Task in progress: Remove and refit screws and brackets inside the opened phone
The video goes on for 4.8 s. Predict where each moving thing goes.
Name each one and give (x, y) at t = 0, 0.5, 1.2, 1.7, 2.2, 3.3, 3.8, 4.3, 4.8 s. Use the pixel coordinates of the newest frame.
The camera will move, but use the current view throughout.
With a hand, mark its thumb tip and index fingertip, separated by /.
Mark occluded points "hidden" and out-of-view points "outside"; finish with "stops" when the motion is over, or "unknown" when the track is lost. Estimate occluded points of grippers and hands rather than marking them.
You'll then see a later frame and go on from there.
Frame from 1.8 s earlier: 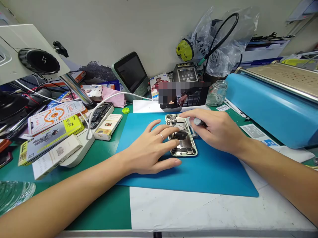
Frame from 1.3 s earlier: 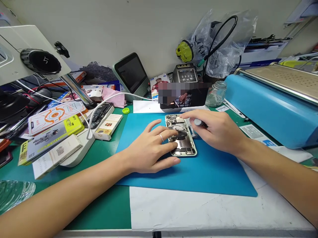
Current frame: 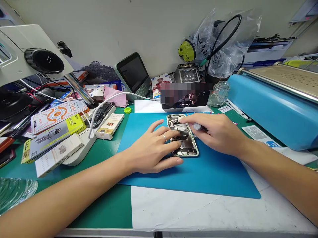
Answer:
dark metal screwdriver with silver cap: (199, 127) (198, 127) (192, 143) (187, 145) (189, 147) (191, 145) stops
left hand: (183, 161)/(180, 147) (184, 162)/(179, 148) (168, 145)/(169, 142) (170, 143)/(170, 144) (171, 143)/(171, 144) (171, 143)/(174, 141) (170, 144)/(174, 143) (170, 145)/(175, 146) (171, 147)/(176, 149)
right hand: (192, 124)/(180, 123) (191, 125)/(179, 123) (179, 143)/(179, 143) (178, 144)/(184, 147) (180, 143)/(184, 147) (180, 142)/(181, 143) stops

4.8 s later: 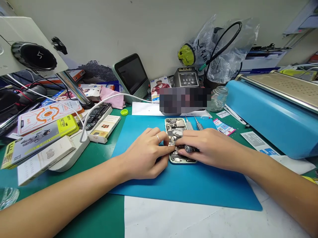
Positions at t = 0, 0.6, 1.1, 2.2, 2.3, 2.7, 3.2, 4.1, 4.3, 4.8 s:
left hand: (168, 153)/(174, 154) (169, 153)/(175, 152) (168, 150)/(176, 148) (165, 150)/(171, 152) (165, 150)/(170, 153) (166, 150)/(171, 153) (165, 151)/(171, 153) (166, 151)/(171, 153) (166, 151)/(172, 152) (166, 158)/(181, 155)

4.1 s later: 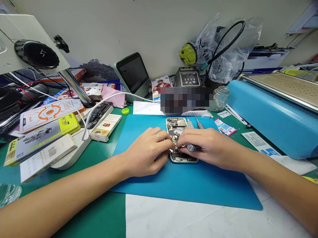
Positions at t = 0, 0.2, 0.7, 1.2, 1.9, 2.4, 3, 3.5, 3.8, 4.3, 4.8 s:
dark metal screwdriver with silver cap: (192, 148) (192, 147) (191, 145) (191, 145) (191, 145) (190, 145) (193, 143) (196, 141) (195, 141) (199, 140) (198, 133)
left hand: (167, 150)/(173, 152) (168, 150)/(174, 151) (168, 157)/(182, 154) (169, 159)/(185, 155) (170, 159)/(185, 152) (170, 159)/(185, 154) (171, 149)/(181, 147) (153, 121)/(155, 125) (158, 129)/(160, 129) (162, 133)/(165, 132) (162, 133)/(165, 134)
right hand: (181, 148)/(180, 152) (182, 148)/(179, 152) (185, 144)/(180, 150) (185, 145)/(181, 150) (186, 144)/(180, 150) (187, 144)/(179, 148) (187, 141)/(178, 143) (188, 140)/(179, 139) (188, 139)/(179, 139) (187, 142)/(179, 137) (190, 133)/(179, 128)

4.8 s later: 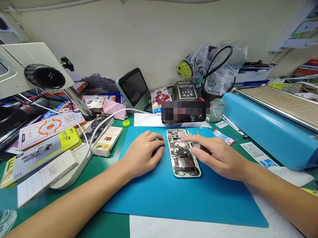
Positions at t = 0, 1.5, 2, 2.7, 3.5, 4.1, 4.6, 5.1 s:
dark metal screwdriver with silver cap: (198, 147) (216, 155) (222, 176) (226, 163) (230, 137) (220, 137) (223, 152) (210, 149)
left hand: (163, 147)/(166, 146) (179, 172)/(185, 169) (180, 192)/(186, 192) (181, 187)/(188, 185) (181, 190)/(183, 177) (181, 187)/(180, 172) stops
right hand: (191, 147)/(179, 142) (199, 148)/(189, 140) (205, 170)/(201, 169) (213, 164)/(211, 166) (211, 132)/(207, 137) (198, 134)/(205, 135) (197, 133)/(216, 143) (196, 134)/(203, 140)

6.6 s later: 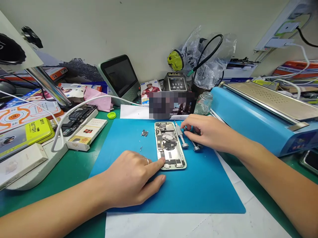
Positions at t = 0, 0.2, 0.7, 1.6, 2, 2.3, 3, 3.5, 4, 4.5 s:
light gray precision screwdriver: (181, 136) (181, 138) (183, 136) (181, 132) (201, 112) (191, 138) (185, 138) (189, 137) (185, 139) (185, 142)
left hand: (164, 176)/(163, 167) (164, 176)/(162, 170) (164, 175)/(162, 170) (164, 175)/(159, 172) (165, 176)/(163, 167) (165, 176)/(165, 167) (166, 180)/(172, 167) (168, 179)/(173, 166) (167, 180)/(169, 172) (168, 181)/(169, 173)
right hand: (184, 131)/(181, 131) (183, 137)/(176, 135) (186, 138)/(179, 138) (184, 131)/(177, 131) (202, 114)/(211, 88) (191, 143)/(205, 112) (189, 128)/(185, 116) (186, 140)/(188, 116) (183, 146)/(188, 121) (183, 149)/(184, 125)

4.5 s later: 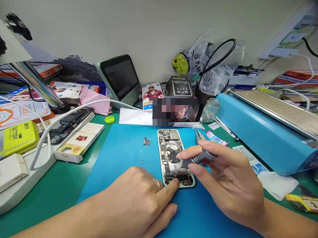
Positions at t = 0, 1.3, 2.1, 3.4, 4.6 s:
light gray precision screwdriver: (197, 158) (189, 163) (186, 168) stops
right hand: (194, 166)/(202, 142) (189, 170)/(191, 147) (188, 171)/(188, 156) (185, 171)/(185, 154) (186, 173)/(190, 154)

